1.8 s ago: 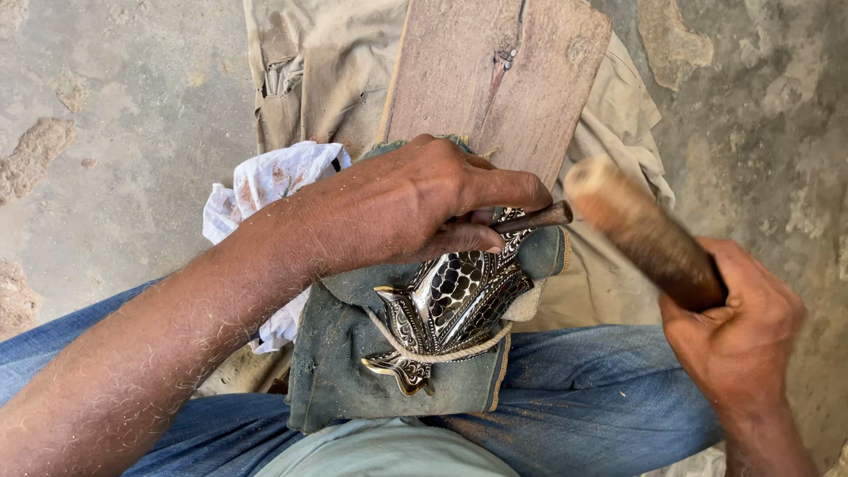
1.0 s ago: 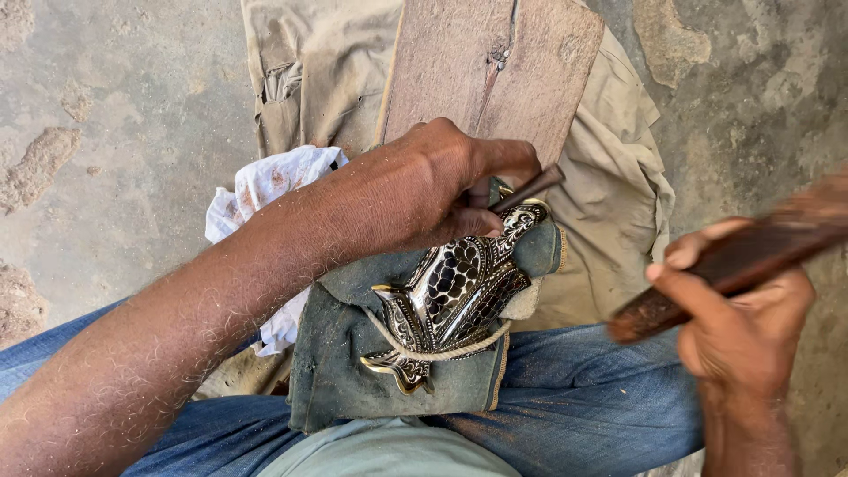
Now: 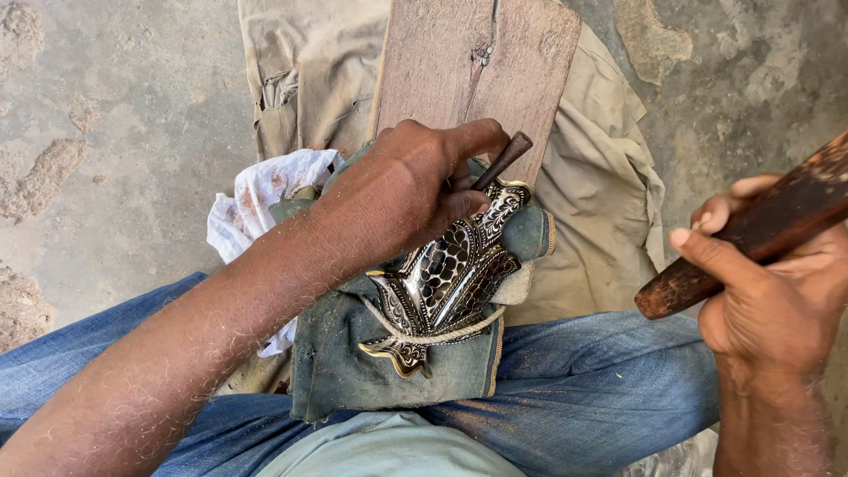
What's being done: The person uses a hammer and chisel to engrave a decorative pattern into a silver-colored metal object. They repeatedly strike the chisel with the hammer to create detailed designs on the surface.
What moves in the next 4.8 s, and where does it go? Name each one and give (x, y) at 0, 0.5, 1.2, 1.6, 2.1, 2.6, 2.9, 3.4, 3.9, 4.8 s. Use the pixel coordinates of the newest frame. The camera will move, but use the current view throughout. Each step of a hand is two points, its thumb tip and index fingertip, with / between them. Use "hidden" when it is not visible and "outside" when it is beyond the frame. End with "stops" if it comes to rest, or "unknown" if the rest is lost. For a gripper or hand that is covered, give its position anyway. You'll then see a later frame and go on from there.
wooden mallet stick: (755, 232) (766, 292) (657, 235) (641, 243) (759, 240) (638, 260) (742, 230) (772, 243) (768, 241) (745, 277)
small metal chisel: (500, 163) (485, 203) (492, 221) (491, 221) (504, 221) (506, 221) (507, 225) (510, 221) (508, 220) (489, 196)
left hand: (503, 201)/(519, 135) (489, 237)/(515, 177) (493, 255)/(534, 187) (492, 257)/(534, 192) (478, 258)/(513, 203) (475, 258)/(519, 199) (478, 259)/(520, 203) (481, 256)/(527, 197) (487, 254)/(529, 195) (478, 238)/(486, 186)
right hand: (679, 232)/(730, 190) (742, 238)/(783, 208) (655, 314)/(684, 255) (660, 304)/(688, 254) (655, 305)/(683, 255) (642, 313)/(673, 249) (646, 308)/(684, 256) (662, 314)/(695, 281) (657, 315)/(694, 280) (684, 308)/(720, 259)

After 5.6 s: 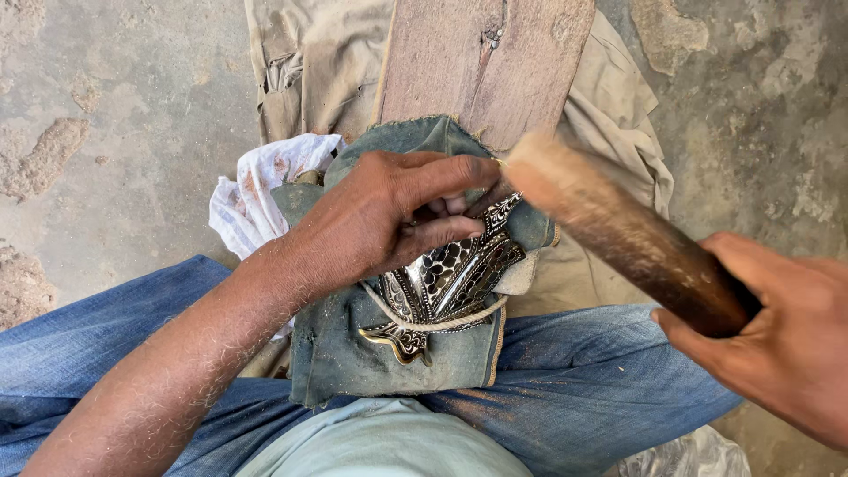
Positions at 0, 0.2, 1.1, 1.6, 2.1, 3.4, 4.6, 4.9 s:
wooden mallet stick: (629, 238) (684, 202) (639, 259) (632, 262) (639, 264) (745, 125) (707, 161) (765, 250)
small metal chisel: (489, 197) (492, 201) (511, 212) (512, 213) (513, 212) (491, 178) (513, 172) (524, 208)
left hand: (481, 236)/(502, 173) (485, 238)/(507, 172) (499, 247)/(542, 190) (489, 246)/(530, 191) (493, 244)/(533, 193) (504, 211)/(529, 137) (493, 216)/(523, 161) (495, 243)/(543, 191)
right hand: (660, 312)/(686, 281) (661, 314)/(691, 281) (641, 324)/(673, 307) (630, 327)/(665, 313) (651, 337)/(681, 313) (703, 257)/(718, 214) (672, 269)/(682, 242) (655, 285)/(695, 264)

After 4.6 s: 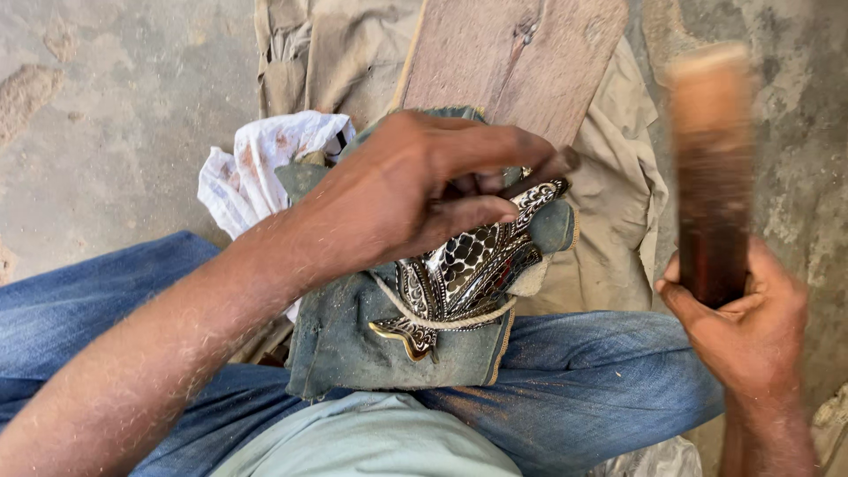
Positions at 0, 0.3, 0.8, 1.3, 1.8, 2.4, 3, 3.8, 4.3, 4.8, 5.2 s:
wooden mallet stick: (713, 179) (762, 270) (726, 231) (760, 253) (804, 194) (635, 183) (607, 182) (553, 184) (683, 201) (626, 211) (676, 200)
small metal chisel: (538, 178) (541, 214) (517, 145) (475, 171) (483, 183) (431, 225) (454, 228) (465, 235) (472, 241) (483, 243) (480, 249)
left hand: (513, 221)/(550, 166) (508, 247)/(562, 198) (502, 213)/(524, 141) (472, 218)/(476, 160) (480, 236)/(487, 172) (452, 259)/(432, 210) (461, 264)/(454, 218) (461, 276)/(468, 219) (465, 283)/(479, 228) (465, 279)/(484, 232) (470, 283)/(493, 228)
right hand: (670, 282)/(683, 256) (652, 296)/(694, 278) (617, 288)/(651, 258) (673, 272)/(721, 241) (728, 216)/(760, 177) (662, 296)/(698, 213) (653, 284)/(638, 195) (601, 275)/(624, 184) (617, 301)/(636, 257) (608, 309)/(622, 245) (612, 303)/(643, 238)

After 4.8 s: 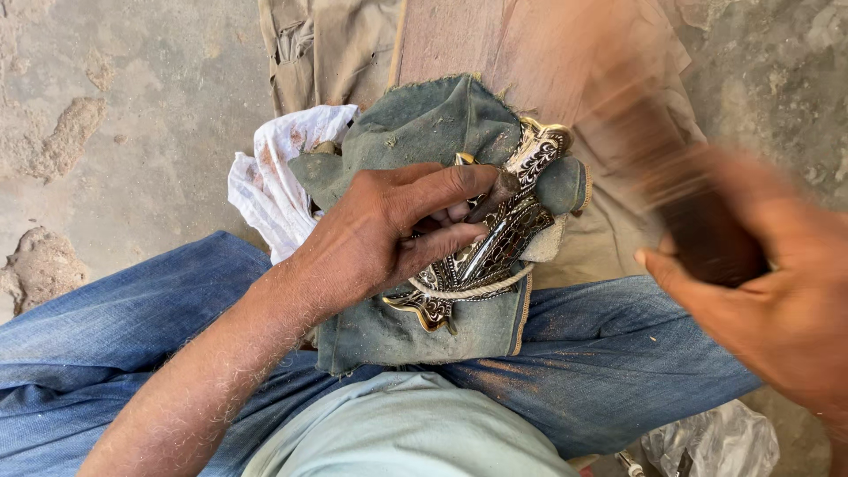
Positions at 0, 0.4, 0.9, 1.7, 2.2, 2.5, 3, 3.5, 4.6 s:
wooden mallet stick: (649, 146) (712, 127) (725, 132) (546, 155) (561, 178) (539, 125) (673, 117) (686, 128) (778, 255)
small metal chisel: (492, 199) (487, 204) (460, 194) (448, 198) (456, 204) (465, 197) (476, 198) (483, 199) (505, 195)
left hand: (476, 238)/(491, 187) (480, 240)/(498, 181) (468, 234)/(456, 192) (471, 219)/(452, 183) (477, 222)/(454, 187) (481, 230)/(466, 187) (485, 232)/(480, 186) (483, 235)/(485, 190) (504, 236)/(511, 174)
right hand: (640, 257)/(648, 184) (647, 252)/(677, 176) (643, 234)/(688, 167) (698, 233)/(702, 158) (688, 233)/(688, 147) (686, 234)/(686, 149) (688, 213)/(689, 142) (681, 229)/(674, 161) (708, 252)/(753, 213)

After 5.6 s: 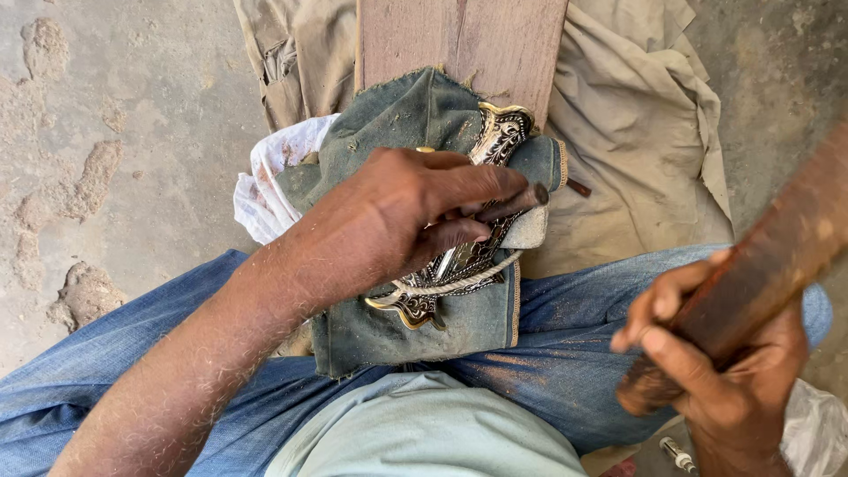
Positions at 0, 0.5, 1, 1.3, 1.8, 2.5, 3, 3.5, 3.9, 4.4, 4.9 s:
wooden mallet stick: (753, 276) (725, 256) (712, 235) (616, 251) (627, 246) (633, 253) (635, 250) (795, 207) (785, 99) (642, 90) (798, 159)
small metal chisel: (510, 205) (517, 214) (524, 213) (516, 213) (520, 208) (514, 210) (505, 207) (446, 155) (470, 164) (475, 168) (427, 151)
left hand: (493, 235)/(528, 177) (496, 243)/(538, 190) (498, 242)/(536, 190) (498, 241)/(538, 189) (497, 242)/(540, 185) (496, 239)/(541, 177) (487, 230)/(523, 170) (461, 199)/(431, 172) (467, 206)/(463, 158) (473, 201)/(475, 157) (455, 192)/(414, 172)
right hand: (647, 335)/(694, 261) (617, 350)/(646, 307) (607, 340)/(637, 301) (612, 346)/(633, 318) (627, 350)/(648, 303) (636, 352)/(661, 309) (625, 340)/(645, 298) (706, 241)/(749, 183) (697, 184)/(703, 132) (650, 181)/(660, 125) (705, 203)/(734, 162)

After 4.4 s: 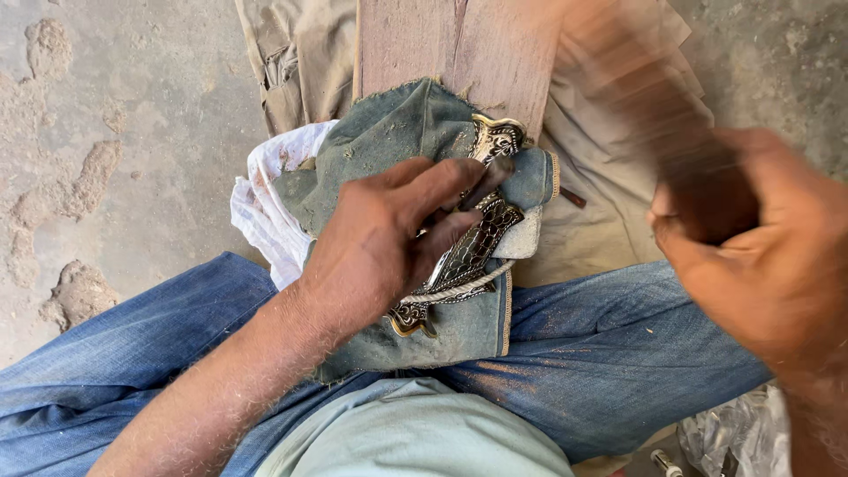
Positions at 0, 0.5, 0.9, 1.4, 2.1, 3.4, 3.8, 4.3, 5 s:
wooden mallet stick: (656, 113) (808, 184) (691, 92) (629, 88) (740, 95) (648, 148) (601, 158) (620, 76) (738, 79)
small metal chisel: (485, 184) (436, 165) (446, 156) (457, 161) (461, 164) (488, 164) (435, 184) (522, 153) (361, 188)
engraved metal vase: (464, 235) (464, 235) (464, 235) (464, 235) (464, 235) (464, 235) (464, 235) (469, 261) (445, 273)
left hand: (481, 218)/(485, 173) (463, 207)/(423, 185) (464, 206)/(451, 155) (469, 205)/(463, 149) (471, 205)/(468, 145) (484, 211)/(481, 158) (449, 217)/(433, 189) (533, 161)/(528, 109) (441, 155)/(416, 142)
right hand: (661, 204)/(673, 148) (712, 223)/(743, 183) (731, 196)/(750, 157) (709, 164)/(729, 102) (710, 181)/(714, 122) (721, 211)/(723, 182) (667, 240)/(688, 197) (558, 179)/(597, 152) (623, 133)/(664, 142)

